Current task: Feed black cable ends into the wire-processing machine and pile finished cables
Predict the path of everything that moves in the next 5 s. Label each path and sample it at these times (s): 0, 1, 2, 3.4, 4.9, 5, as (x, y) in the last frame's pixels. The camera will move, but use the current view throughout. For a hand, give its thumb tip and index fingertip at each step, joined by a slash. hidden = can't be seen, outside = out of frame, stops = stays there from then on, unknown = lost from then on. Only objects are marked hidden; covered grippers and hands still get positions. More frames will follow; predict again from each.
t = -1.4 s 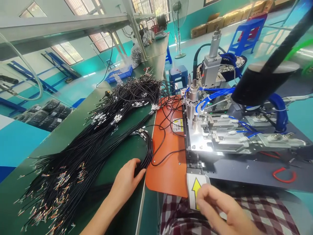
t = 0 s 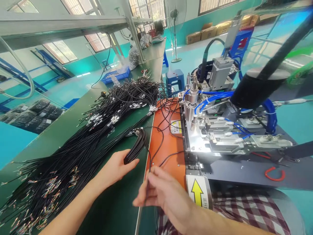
black cable with stripped wire ends: (149, 175) (221, 198) (184, 189) (148, 175) stops
curved bundle of black cables: (131, 156) (154, 152) stops
left hand: (139, 161)/(133, 164) (176, 168)/(188, 161) unknown
right hand: (156, 167)/(150, 173) (201, 180)/(197, 181) (201, 196)/(211, 208) (209, 169)/(210, 177) (208, 173)/(209, 179) (207, 175)/(208, 180)

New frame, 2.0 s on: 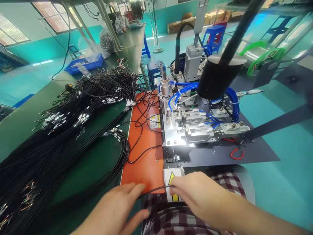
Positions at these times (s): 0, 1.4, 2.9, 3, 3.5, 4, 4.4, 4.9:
black cable with stripped wire ends: (157, 189) (117, 183) (116, 183) (116, 183) (116, 183) (116, 184) (116, 182) (117, 181)
right hand: (174, 192)/(182, 203) (181, 165)/(183, 171) (181, 168)/(183, 174) (180, 170)/(181, 175) (180, 170)/(182, 172) (179, 175)/(181, 175) (179, 173)/(182, 176) (180, 172)/(183, 177)

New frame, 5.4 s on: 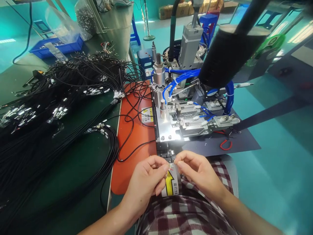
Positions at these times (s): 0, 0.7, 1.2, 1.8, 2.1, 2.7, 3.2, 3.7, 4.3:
black cable with stripped wire ends: (103, 185) (103, 186) (102, 187) (99, 190) (100, 190) (99, 192) (100, 190) (101, 189) (105, 184)
left hand: (170, 163)/(169, 170) (167, 162)/(167, 168) (171, 164)/(168, 171) (172, 168)/(171, 173) (172, 166)/(168, 172) (171, 165)/(168, 172) (173, 166)/(169, 173) (175, 167)/(169, 174) (164, 162)/(173, 159)
right hand: (175, 163)/(175, 167) (169, 164)/(173, 170) (173, 166)/(174, 171) (175, 166)/(177, 175) (173, 163)/(173, 168) (172, 165)/(171, 169) (174, 165)/(176, 174) (173, 166)/(178, 179) (176, 151)/(181, 159)

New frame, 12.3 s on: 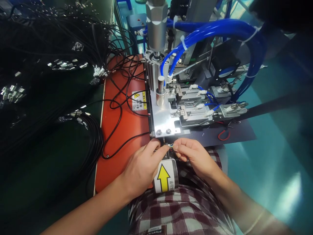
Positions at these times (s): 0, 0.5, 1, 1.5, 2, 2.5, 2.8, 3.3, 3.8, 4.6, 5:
black cable with stripped wire ends: (87, 181) (170, 146) (170, 146) (170, 146) (170, 146) (170, 146) (170, 146) (170, 146) (171, 146) (170, 146) (168, 147)

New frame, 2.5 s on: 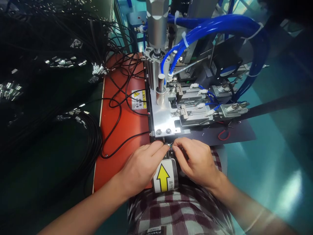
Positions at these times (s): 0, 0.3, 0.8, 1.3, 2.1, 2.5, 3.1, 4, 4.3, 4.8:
left hand: (166, 157)/(170, 151) (165, 157)/(169, 152) (165, 156)/(170, 151) (163, 156)/(170, 149) (163, 155)/(169, 149) (156, 155)/(164, 150) stops

